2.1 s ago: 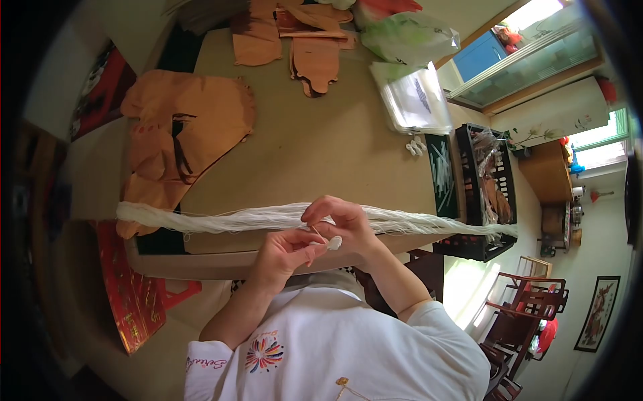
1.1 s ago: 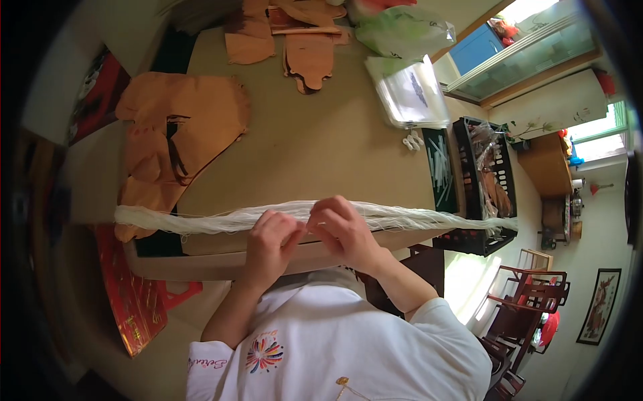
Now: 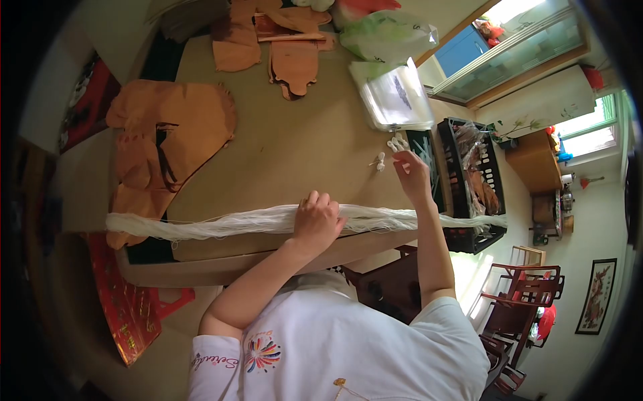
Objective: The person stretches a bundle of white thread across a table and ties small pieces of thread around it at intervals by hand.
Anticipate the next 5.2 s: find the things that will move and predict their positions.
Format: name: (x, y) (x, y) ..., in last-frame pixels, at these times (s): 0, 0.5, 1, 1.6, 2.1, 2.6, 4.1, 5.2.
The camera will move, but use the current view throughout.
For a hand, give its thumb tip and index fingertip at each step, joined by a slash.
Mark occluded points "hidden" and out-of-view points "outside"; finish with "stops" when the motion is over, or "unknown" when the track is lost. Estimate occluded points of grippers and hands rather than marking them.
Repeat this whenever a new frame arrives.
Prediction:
small white thread coil: hidden hidden hidden (301, 242) (287, 250) (265, 226) (282, 240) hidden
left hand: (337, 215)/(332, 214) (347, 230)/(351, 220) (221, 243)/(224, 237) (283, 255)/(290, 263) (252, 270)/(257, 281) (249, 224)/(260, 237) (274, 245)/(289, 240) (277, 244)/(286, 222)
right hand: (397, 162)/(395, 156) (303, 241)/(298, 204) (325, 195)/(321, 195) (310, 227)/(309, 220) (319, 209)/(315, 201) (292, 253)/(288, 245) (290, 249)/(288, 235) (298, 242)/(294, 235)

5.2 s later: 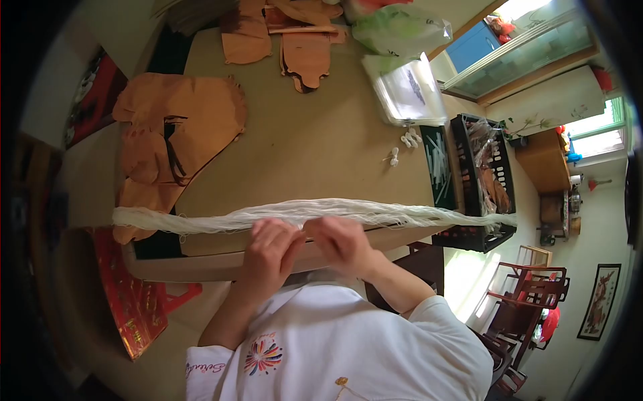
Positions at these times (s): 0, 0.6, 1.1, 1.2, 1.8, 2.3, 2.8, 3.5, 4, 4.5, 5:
small white thread coil: hidden (301, 236) (300, 240) (299, 236) (297, 235) (303, 230) (304, 233) (316, 228) (306, 220) (309, 213) (401, 166)
left hand: (289, 240)/(299, 218) (299, 241)/(300, 245) (296, 237)/(301, 240) (278, 224)/(289, 223) (293, 241)/(295, 234) (299, 234)/(296, 230) (300, 237)/(297, 233) (304, 237)/(301, 234) (298, 232)/(294, 227) (302, 225)/(298, 219) (305, 223)/(311, 210)
right hand: (311, 238)/(308, 232) (318, 228)/(308, 218) (312, 246)/(309, 239) (316, 245)/(314, 239) (325, 247)/(324, 243) (310, 260)/(306, 255) (306, 253)/(302, 248) (306, 227)/(305, 222) (307, 226)/(304, 223) (310, 225)/(311, 223) (401, 168)/(408, 162)

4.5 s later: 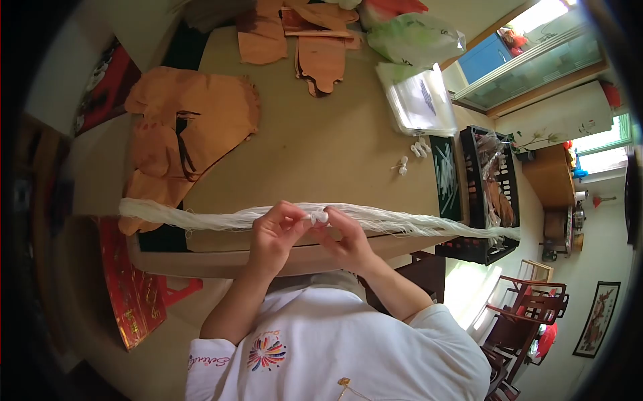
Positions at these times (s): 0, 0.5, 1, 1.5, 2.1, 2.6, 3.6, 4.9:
small white thread coil: (318, 217) (409, 175) (417, 163) hidden hidden hidden hidden hidden
small white thread coil: hidden hidden hidden hidden hidden hidden (328, 183) (307, 224)
left hand: (310, 228)/(306, 221) (313, 226)/(319, 214) (296, 226)/(299, 219) (301, 227)/(305, 222) (335, 227)/(337, 224) (323, 217)/(322, 215) (234, 206)/(222, 173) (305, 224)/(314, 221)
right hand: (318, 228)/(319, 227) (409, 177)/(417, 172) (412, 168)/(427, 164) (416, 149)/(421, 147) (354, 230)/(357, 226) (353, 225)/(351, 214) (332, 218)/(328, 213) (321, 246)/(319, 239)

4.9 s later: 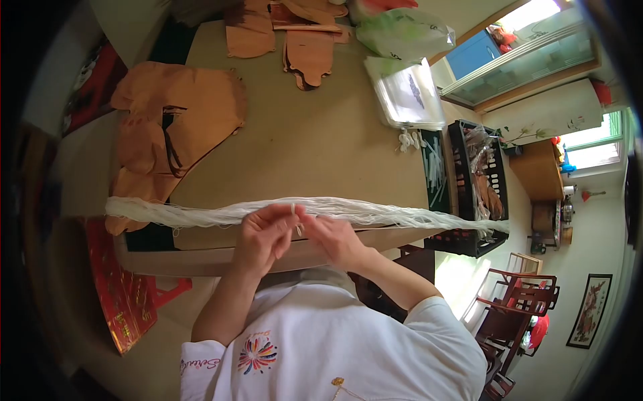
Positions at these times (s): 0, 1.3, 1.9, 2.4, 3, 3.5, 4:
small white thread coil: (296, 219) (302, 215) (313, 229) (281, 210) (292, 219) (287, 208) (297, 232)
left hand: (294, 218)/(304, 214) (298, 218)/(308, 213) (303, 232)/(312, 227) (279, 220)/(290, 217) (291, 230)/(301, 224) (291, 227)/(300, 222) (289, 232)/(303, 233)
right hand: (311, 241)/(308, 233) (307, 237)/(306, 227) (313, 230)/(312, 217) (301, 244)/(301, 233) (308, 247)/(305, 233) (308, 242)/(305, 235) (313, 238)/(310, 227)

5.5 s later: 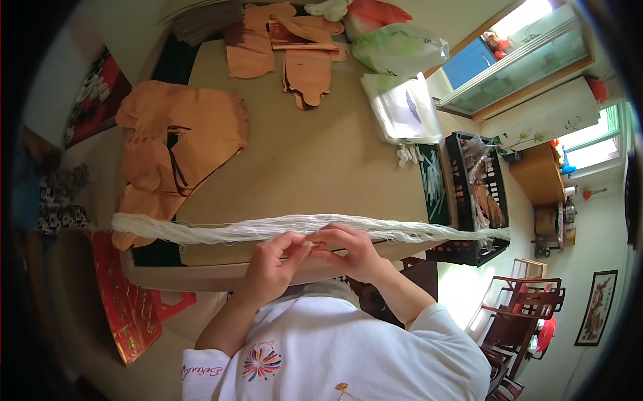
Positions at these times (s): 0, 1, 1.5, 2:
small white thread coil: (307, 244) (307, 245) (320, 256) (319, 245)
left hand: (307, 248)/(306, 245) (290, 233)/(295, 228) (309, 256)/(311, 253) (308, 246)/(307, 245)

